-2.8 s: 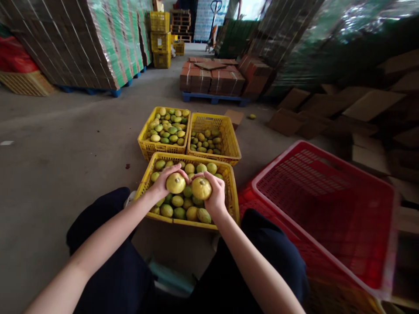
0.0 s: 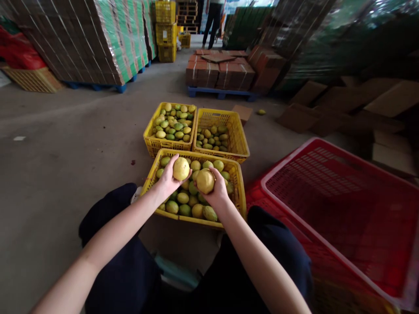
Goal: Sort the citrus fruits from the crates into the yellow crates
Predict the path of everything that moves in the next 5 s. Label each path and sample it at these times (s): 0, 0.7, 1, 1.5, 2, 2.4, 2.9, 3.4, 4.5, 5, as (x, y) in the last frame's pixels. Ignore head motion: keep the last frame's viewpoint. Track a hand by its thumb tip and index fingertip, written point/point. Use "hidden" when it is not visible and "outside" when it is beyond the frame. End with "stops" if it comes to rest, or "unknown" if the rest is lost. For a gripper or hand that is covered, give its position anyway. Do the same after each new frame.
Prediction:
small yellow lemon: (181, 169) (186, 169) (191, 170) (181, 177) (181, 184) (180, 174) (180, 164) (180, 164) (194, 160) (190, 192)
large yellow lemon: (206, 181) (210, 177) (209, 178) (202, 183) (201, 189) (198, 179) (201, 176) (204, 173) (216, 165) (229, 165)
left hand: (178, 155)/(181, 159) (192, 160)/(189, 156) (203, 175)/(198, 157) (179, 153)/(180, 167) (186, 167)/(180, 174) (179, 156)/(182, 162) (176, 152)/(185, 153) (176, 153)/(186, 155) (189, 149)/(196, 141) (192, 181)/(192, 180)
right hand: (207, 167)/(207, 170) (216, 166)/(212, 167) (216, 164)/(209, 163) (204, 170)/(201, 171) (201, 174)/(197, 178) (201, 163)/(197, 168) (206, 166)/(201, 165) (208, 163)/(201, 163) (231, 153)/(224, 149) (238, 158)/(237, 151)

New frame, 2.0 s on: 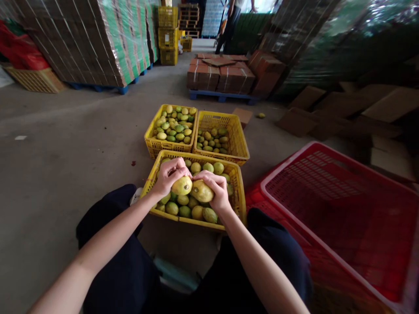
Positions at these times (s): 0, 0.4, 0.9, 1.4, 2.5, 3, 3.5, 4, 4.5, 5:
small yellow lemon: (182, 185) (181, 175) (181, 166) (181, 166) (195, 161) (190, 193) (177, 115) hidden hidden hidden
large yellow lemon: (202, 191) (199, 181) (201, 178) (204, 175) (217, 167) (229, 167) (225, 167) (215, 174) (215, 158) hidden
left hand: (188, 169)/(182, 175) (181, 158)/(183, 163) (178, 153)/(186, 154) (177, 155)/(187, 156) (190, 151)/(197, 143) (193, 182)/(192, 182) (174, 120)/(177, 121) (176, 169)/(180, 170) (165, 157)/(171, 156) (162, 158)/(168, 158)
right hand: (202, 176)/(198, 180) (202, 165)/(198, 170) (207, 168)/(201, 167) (209, 165)/(202, 165) (232, 155)/(224, 152) (239, 161)/(237, 154) (234, 160)/(232, 155) (220, 166)/(218, 163) (227, 154)/(220, 158) (193, 206)/(197, 197)

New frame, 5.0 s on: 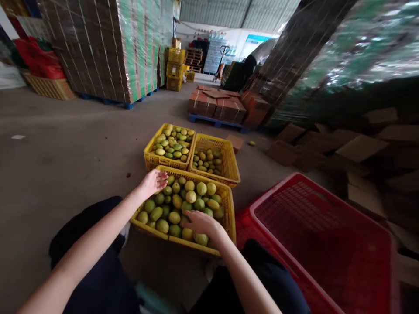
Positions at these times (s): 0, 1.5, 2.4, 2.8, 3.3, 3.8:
greenish-yellow lemon: hidden (209, 191) (224, 190) (210, 194) (205, 206) (204, 198)
large bumpy yellow-green lemon: hidden hidden (173, 203) (178, 171) (188, 191) (174, 185)
left hand: (160, 172)/(166, 173) (182, 193)/(183, 182) (173, 209)/(178, 204) (183, 178)/(177, 168) (192, 205)/(187, 186) (172, 168)/(183, 179)
right hand: (184, 223)/(188, 214) (207, 178)/(207, 181) (224, 178)/(224, 181) (208, 182)/(206, 183) (200, 194)/(195, 194) (211, 179)/(200, 189)

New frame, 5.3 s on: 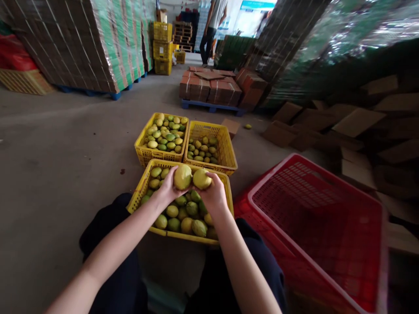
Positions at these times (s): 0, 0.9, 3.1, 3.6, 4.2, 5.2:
greenish-yellow lemon: (202, 180) (177, 171) (174, 175) (172, 174) (171, 174) (166, 175)
large bumpy yellow-green lemon: (183, 177) (168, 188) (187, 184) (190, 179) (190, 184) (187, 187)
left hand: (178, 166)/(185, 168) (172, 167)/(176, 166) (168, 166)/(172, 164) (170, 163)/(175, 164) (167, 163)/(173, 166) (160, 163)/(171, 168)
right hand: (205, 171)/(202, 173) (161, 197)/(168, 174) (191, 171)/(189, 173) (178, 184)/(191, 170) (197, 172)/(190, 172) (194, 174)/(186, 175)

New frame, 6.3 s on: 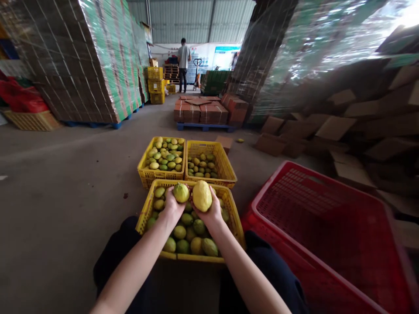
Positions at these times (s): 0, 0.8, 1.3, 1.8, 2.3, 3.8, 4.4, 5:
greenish-yellow lemon: (181, 193) (177, 191) (172, 193) (176, 196) (176, 201) (166, 192) (174, 192) (175, 197)
large bumpy yellow-green lemon: (202, 196) (196, 201) (197, 202) (199, 201) (195, 205) (185, 194) (189, 198) (192, 201)
left hand: (175, 184)/(179, 183) (174, 180)/(177, 181) (167, 182)/(172, 183) (171, 181)/(182, 189) (171, 185)/(180, 192) (162, 181)/(164, 181) (171, 177)/(174, 181) (171, 187)/(176, 186)
right hand: (207, 186)/(201, 186) (203, 189)/(197, 191) (203, 193)/(197, 192) (205, 187)/(197, 190) (199, 190)/(192, 196) (184, 203)/(188, 186) (186, 194)/(190, 188) (197, 187)/(191, 188)

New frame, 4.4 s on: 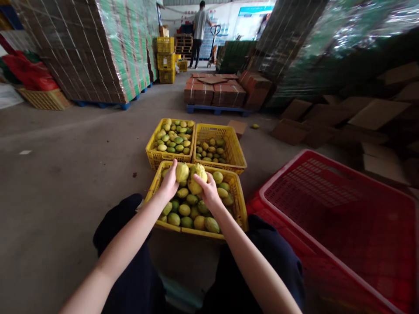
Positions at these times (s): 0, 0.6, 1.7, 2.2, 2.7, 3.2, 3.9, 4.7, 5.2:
large bumpy yellow-green lemon: (197, 179) (200, 183) (220, 176) (209, 180) (197, 216) (211, 145) hidden hidden hidden
round pale yellow lemon: hidden hidden hidden hidden hidden hidden (198, 179) (222, 189) (226, 192)
left hand: (180, 158)/(182, 162) (179, 168)/(184, 168) (176, 162)/(178, 164) (179, 193)/(175, 194) unknown
right hand: (194, 175)/(199, 169) (206, 169)/(200, 170) (228, 167)/(219, 163) (216, 168)/(208, 168) (198, 195)/(204, 199) (206, 177)/(208, 178) (191, 183)/(193, 175) (227, 174)/(218, 175) (230, 176)/(221, 177)

